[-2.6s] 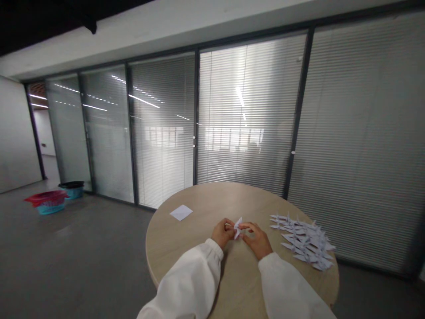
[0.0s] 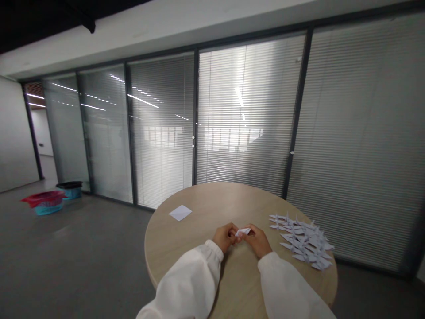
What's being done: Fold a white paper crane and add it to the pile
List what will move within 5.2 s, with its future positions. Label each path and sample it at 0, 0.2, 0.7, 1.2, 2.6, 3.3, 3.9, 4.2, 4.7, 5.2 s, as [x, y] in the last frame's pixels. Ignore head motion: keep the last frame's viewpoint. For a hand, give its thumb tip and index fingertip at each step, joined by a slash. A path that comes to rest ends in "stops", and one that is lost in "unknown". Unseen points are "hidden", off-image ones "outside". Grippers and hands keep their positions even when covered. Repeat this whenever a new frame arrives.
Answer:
left hand: [241, 239]/[240, 235] [241, 235]/[240, 233] [238, 227]/[237, 229] [239, 231]/[238, 232] [238, 230]/[238, 228] [236, 226]/[235, 225] [237, 229]/[234, 227] stops
right hand: [240, 233]/[241, 229] [243, 230]/[243, 232] [244, 231]/[242, 232] [241, 233]/[242, 238] [241, 235]/[241, 239] [242, 233]/[241, 239] [244, 230]/[241, 233] [245, 228]/[243, 234] [243, 230]/[239, 226] [242, 231]/[239, 227]

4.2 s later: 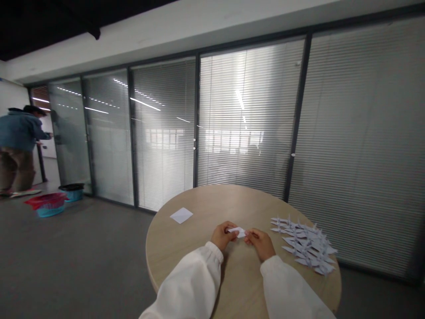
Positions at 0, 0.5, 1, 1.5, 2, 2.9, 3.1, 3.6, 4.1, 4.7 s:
right hand: [247, 231]/[245, 237] [244, 233]/[241, 229] [243, 234]/[241, 230] [244, 235]/[243, 234] [243, 235]/[241, 234] [242, 237]/[240, 236] [243, 236]/[241, 237] [243, 236]/[243, 239] [242, 238]/[236, 236] [247, 231]/[244, 226]

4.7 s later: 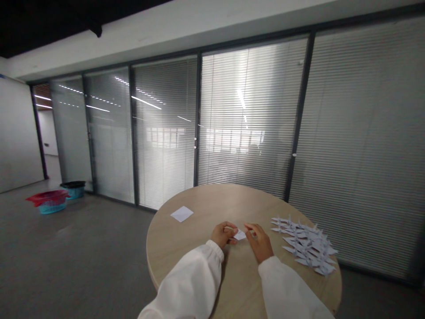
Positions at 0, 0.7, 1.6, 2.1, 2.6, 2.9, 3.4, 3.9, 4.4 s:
right hand: [248, 230]/[244, 225] [244, 233]/[242, 234] [244, 233]/[242, 234] [244, 234]/[243, 236] [245, 233]/[242, 236] [244, 233]/[243, 236] [244, 235]/[242, 237] [244, 235]/[243, 237] [245, 232]/[244, 234]

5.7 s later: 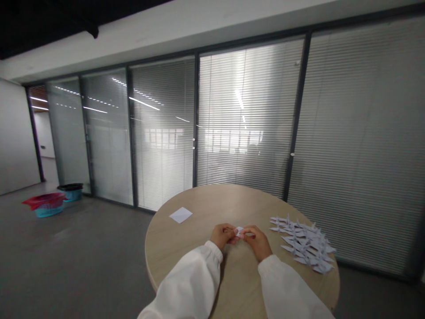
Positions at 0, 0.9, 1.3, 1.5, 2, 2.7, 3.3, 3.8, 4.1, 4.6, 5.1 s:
left hand: [239, 231]/[237, 232] [241, 234]/[238, 232] [239, 232]/[238, 232] [239, 230]/[239, 231] [240, 235]/[237, 232] [241, 236]/[237, 232] [241, 235]/[238, 228] [240, 239]/[241, 221] [242, 237]/[244, 231] [239, 229]/[240, 232] [242, 234]/[242, 234]
right hand: [241, 235]/[242, 234] [243, 233]/[244, 234] [244, 233]/[245, 234] [244, 232]/[247, 232] [244, 231]/[246, 230] [242, 234]/[247, 223] [244, 235]/[248, 224] [248, 231]/[249, 224] [245, 232]/[245, 225] [243, 233]/[242, 230] [243, 232]/[242, 229]

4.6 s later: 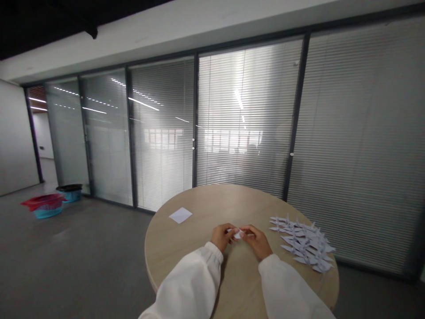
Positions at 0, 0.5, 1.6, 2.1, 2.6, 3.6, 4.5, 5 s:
right hand: [243, 233]/[242, 230] [243, 233]/[242, 230] [242, 235]/[236, 232] [243, 239]/[233, 228] [245, 230]/[240, 227] [245, 230]/[242, 229] [244, 231]/[241, 232] [245, 230]/[242, 233]

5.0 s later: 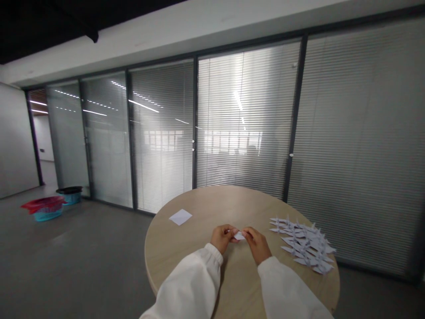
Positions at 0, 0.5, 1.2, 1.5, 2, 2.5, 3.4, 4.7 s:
right hand: [245, 232]/[242, 235] [243, 234]/[241, 238] [243, 235]/[242, 239] [243, 234]/[242, 238] [239, 239]/[237, 237] [242, 236]/[241, 235] stops

